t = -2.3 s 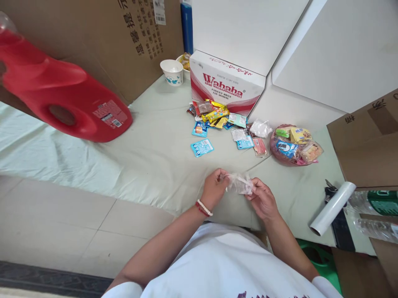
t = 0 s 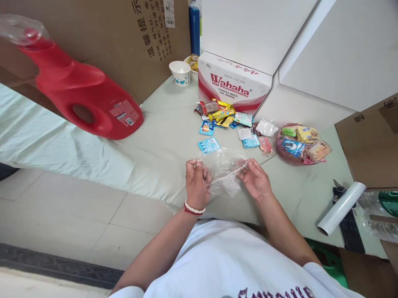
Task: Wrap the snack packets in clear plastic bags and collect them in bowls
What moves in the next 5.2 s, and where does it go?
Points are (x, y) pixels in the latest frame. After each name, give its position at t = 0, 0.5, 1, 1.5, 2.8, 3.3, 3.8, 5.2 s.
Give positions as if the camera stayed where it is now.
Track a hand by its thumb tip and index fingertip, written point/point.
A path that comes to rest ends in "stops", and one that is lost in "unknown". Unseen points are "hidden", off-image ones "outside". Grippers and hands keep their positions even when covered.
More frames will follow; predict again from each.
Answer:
clear plastic bag: (225, 171) (226, 172) (218, 167) (224, 171) (217, 187) (219, 183) (217, 183) (215, 184)
yellow snack packet with black stripe: (226, 122) (226, 122) (226, 122) (226, 122) (222, 157) (216, 173) stops
red-edged brown snack packet: (211, 108) (211, 108) (211, 108) (211, 108) (211, 108) (206, 107) (219, 126) hidden
left hand: (204, 159)/(201, 165) (197, 159)/(195, 163) (198, 156)/(193, 163) (195, 161)/(188, 154) (209, 193)/(213, 165) (204, 193)/(206, 164) (204, 192)/(205, 164) (200, 178)/(205, 167)
right hand: (249, 162)/(246, 163) (256, 169)/(255, 164) (234, 170)/(231, 164) (252, 161)/(254, 156) (227, 163)/(227, 161) (208, 117)/(209, 101) (217, 127)/(218, 120) (202, 106)/(204, 103)

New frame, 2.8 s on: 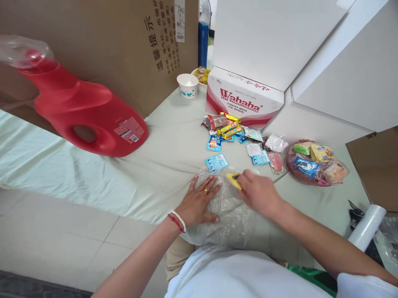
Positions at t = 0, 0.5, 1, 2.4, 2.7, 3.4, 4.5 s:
yellow snack packet with black stripe: (234, 180) (227, 198) stops
red-edged brown snack packet: (218, 122) (215, 122) (227, 141) hidden (228, 144) stops
left hand: (218, 218)/(222, 186) (213, 218)/(214, 185) (213, 217)/(213, 184) (209, 200)/(213, 187) (210, 203)/(213, 186) (205, 203)/(216, 189) (206, 207)/(208, 188)
right hand: (239, 185)/(238, 182) (217, 133)/(217, 116) (226, 143)/(226, 134) (209, 120)/(212, 116) unknown

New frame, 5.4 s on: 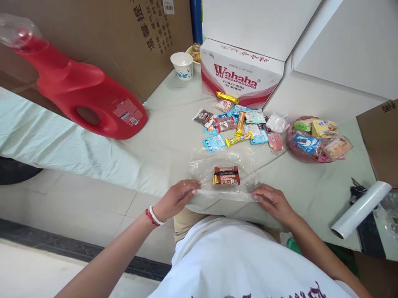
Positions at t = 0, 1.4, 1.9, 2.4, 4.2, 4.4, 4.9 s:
clear plastic bag: (225, 177) (219, 173) (211, 172) (231, 172) hidden hidden hidden
orange-brown snack packet: (227, 175) (224, 174) (218, 172) (232, 172) hidden hidden hidden
left hand: (195, 191)/(199, 192) (199, 166)/(198, 164) (196, 163)/(199, 163) (224, 172)/(227, 169) (204, 185)/(206, 183) stops
right hand: (256, 197)/(250, 196) (225, 173)/(221, 164) (223, 180)/(216, 180) (238, 171)/(237, 165) (341, 127)/(341, 129) (335, 131)/(336, 133) (360, 105)/(353, 108)

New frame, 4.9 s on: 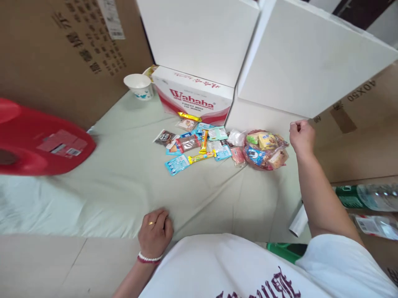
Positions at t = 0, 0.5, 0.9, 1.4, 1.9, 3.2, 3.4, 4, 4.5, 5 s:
clear plastic bag: (215, 147) (214, 167) (214, 186) (213, 192) (212, 186) (214, 192) (213, 200) (213, 190) (215, 188) (215, 197)
left hand: (166, 215)/(171, 213) (162, 220)/(168, 216) (203, 202)/(201, 193) (207, 191)/(205, 194) (198, 189)/(194, 193) (191, 199)/(190, 204) (189, 202)/(187, 207) (190, 201)/(193, 193) (196, 203)/(191, 198) (191, 212)/(190, 208)
right hand: (292, 123)/(290, 124) (221, 144)/(218, 145) (212, 191)/(214, 191) (213, 200)/(212, 201) (218, 197)/(218, 192) (228, 190)/(231, 190) (232, 181)/(237, 180) (196, 204)/(200, 205) (205, 199)/(205, 200) (218, 198)/(220, 193)

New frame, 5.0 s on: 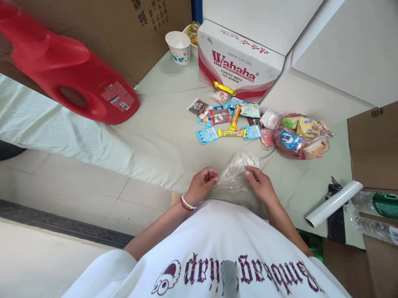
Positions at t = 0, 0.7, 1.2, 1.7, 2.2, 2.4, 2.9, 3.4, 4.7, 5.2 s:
clear plastic bag: (237, 172) (228, 167) (228, 159) (229, 161) (229, 160) (228, 160) (226, 176) (228, 176) (227, 170) (228, 171)
pink-red snack packet: (267, 138) (267, 138) (267, 138) (267, 138) (267, 138) (267, 138) (267, 138) (267, 138) (265, 137) (261, 152)
left hand: (220, 178)/(217, 175) (216, 154)/(214, 161) (220, 157)/(215, 162) (218, 172)/(216, 179) (221, 182)/(220, 187) (217, 180)/(215, 183) (202, 176)/(203, 170) (198, 152)/(200, 158) (205, 162)/(208, 150) (206, 165)/(209, 152)
right hand: (245, 173)/(244, 170) (242, 167)/(242, 173) (220, 186)/(222, 182) (223, 180)/(222, 182) (223, 180)/(225, 185) (224, 181)/(226, 183) (246, 174)/(247, 166) (259, 165)/(257, 168) (259, 147)/(262, 139) (259, 157)/(264, 150)

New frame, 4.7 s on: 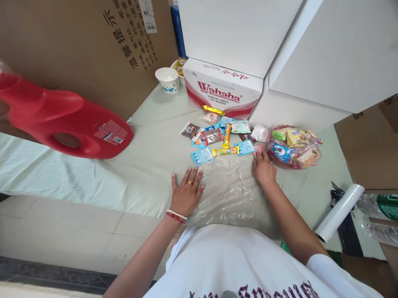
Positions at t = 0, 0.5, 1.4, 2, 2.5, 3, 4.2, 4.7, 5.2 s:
clear plastic bag: (225, 190) (226, 191) (219, 193) (219, 190) (222, 200) (218, 199) (215, 183) (218, 181) (219, 179)
pink-red snack packet: (258, 151) (257, 167) (217, 187) stops
pale pink snack packet: (211, 118) (211, 118) (208, 118) (219, 170) (217, 186) (213, 184) stops
left hand: (202, 185)/(204, 171) (204, 188)/(205, 174) (196, 186)/(199, 173) (197, 187)/(199, 172) (197, 195)/(201, 181) (195, 195)/(194, 178) (196, 197)/(197, 185) (193, 180)/(191, 186) (193, 179)/(191, 185)
right hand: (254, 161)/(256, 152) (256, 172)/(259, 163) (217, 124)/(212, 121) (225, 167)/(224, 163) (219, 195)/(216, 178) (219, 192)/(213, 177) (236, 176)/(239, 176) (241, 170)/(247, 174) (209, 159)/(208, 161)

